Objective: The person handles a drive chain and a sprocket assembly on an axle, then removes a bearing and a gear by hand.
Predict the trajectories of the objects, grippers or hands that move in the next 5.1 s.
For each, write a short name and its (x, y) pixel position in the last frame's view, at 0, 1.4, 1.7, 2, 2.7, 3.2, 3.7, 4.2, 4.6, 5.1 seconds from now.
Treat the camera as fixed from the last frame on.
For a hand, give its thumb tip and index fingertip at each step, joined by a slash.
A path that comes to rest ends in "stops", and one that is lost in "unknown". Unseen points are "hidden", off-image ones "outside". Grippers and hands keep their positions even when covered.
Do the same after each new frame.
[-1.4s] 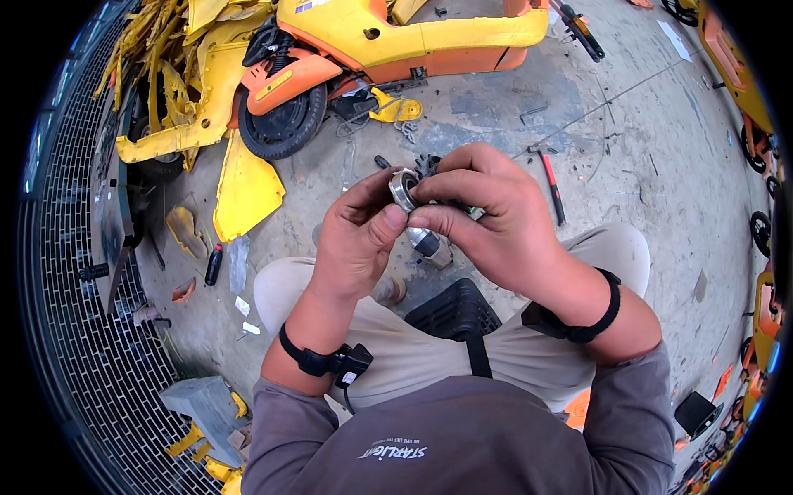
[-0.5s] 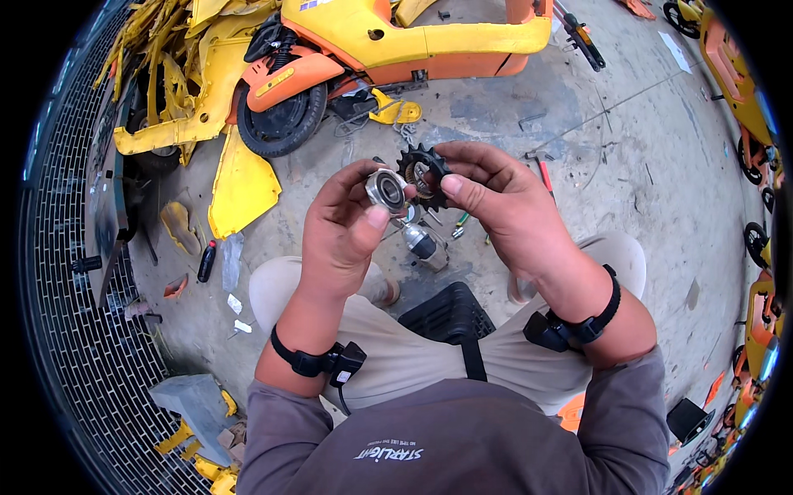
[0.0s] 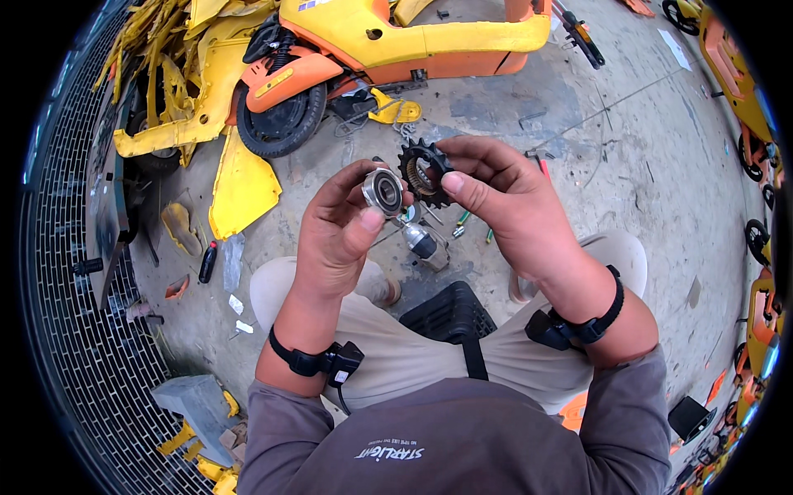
silver ball bearing: (383, 192) (404, 187) (413, 195) (417, 202) (419, 199) (417, 193) (420, 187) (419, 180) (430, 184) (418, 194)
black toothed sprocket: (425, 173) (416, 180) (424, 190) (426, 192) (427, 194) (426, 191) (425, 184) (424, 179) (428, 184) (414, 192)
left hand: (377, 215)/(379, 164) (400, 210)/(388, 168) (404, 216)/(404, 175) (408, 226)/(412, 184) (413, 221)/(419, 178) (411, 218)/(405, 175) (413, 212)/(404, 171) (410, 207)/(409, 189) (358, 170)/(374, 163) (390, 177)/(415, 184)
right hand: (449, 177)/(439, 148) (436, 192)/(429, 163) (439, 185)/(428, 170) (438, 179)/(429, 167) (441, 178)/(429, 173) (445, 171)/(430, 165) (454, 162)/(434, 159) (456, 160)/(436, 157) (459, 159)/(441, 151) (438, 198)/(434, 176)

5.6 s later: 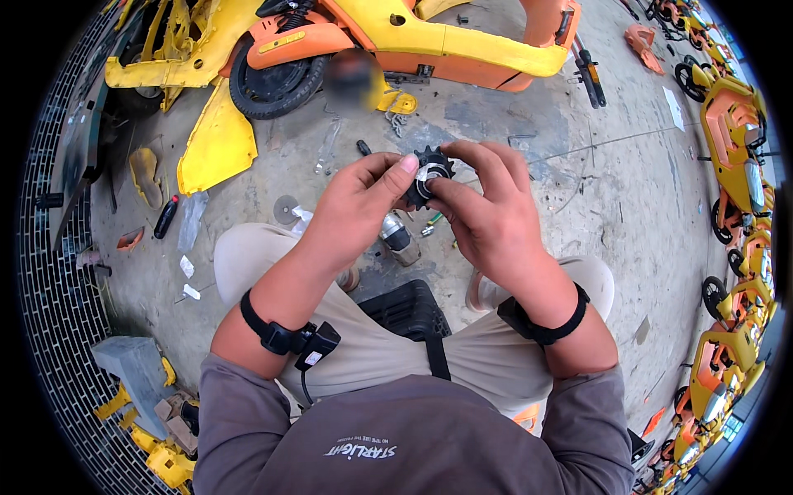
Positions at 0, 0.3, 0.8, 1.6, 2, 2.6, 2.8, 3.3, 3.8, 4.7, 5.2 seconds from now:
left hand: (407, 156)/(422, 173) (409, 156)/(423, 172) (407, 160)/(424, 171) (411, 172)/(431, 174) (414, 174)/(433, 173) (415, 182)/(431, 170) (413, 180)/(430, 168) (413, 180)/(419, 167) (409, 181)/(417, 170) (418, 185)/(417, 174) (424, 191)/(427, 179)
right hand: (452, 201)/(445, 182) (451, 203)/(445, 184) (453, 207)/(443, 192) (458, 213)/(445, 196) (455, 211)/(448, 191) (452, 213)/(435, 184) (455, 214)/(440, 186) (465, 217)/(440, 184) (455, 209)/(441, 181) (458, 177)/(458, 144) (451, 173)/(440, 159)

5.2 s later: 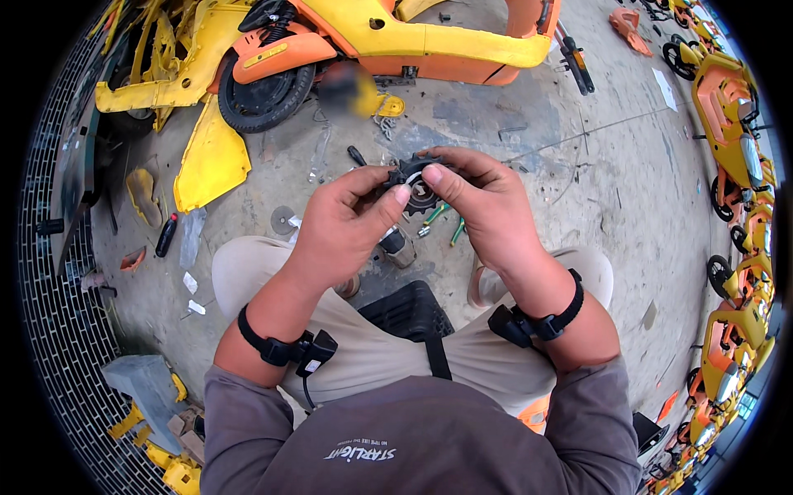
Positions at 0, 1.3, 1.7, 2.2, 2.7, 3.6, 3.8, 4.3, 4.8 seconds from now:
silver ball bearing: (421, 187) (414, 178) (412, 170) (414, 175) (413, 175) (403, 154) stops
black toothed sprocket: (419, 184) (414, 177) (412, 170) (414, 173) (411, 175) (399, 148) stops
left hand: (405, 193)/(408, 181) (398, 179)/(409, 183) (393, 170)/(403, 173) (401, 177)/(404, 168) (401, 178)/(399, 170) (395, 175)/(388, 146) stops
right hand: (429, 173)/(420, 159) (426, 182)/(426, 167) (439, 168)/(427, 154) (432, 174)/(427, 160) (425, 171)/(423, 162) (418, 211)/(394, 164) (417, 221)/(396, 166) (418, 228)/(388, 167) (418, 216)/(398, 160)

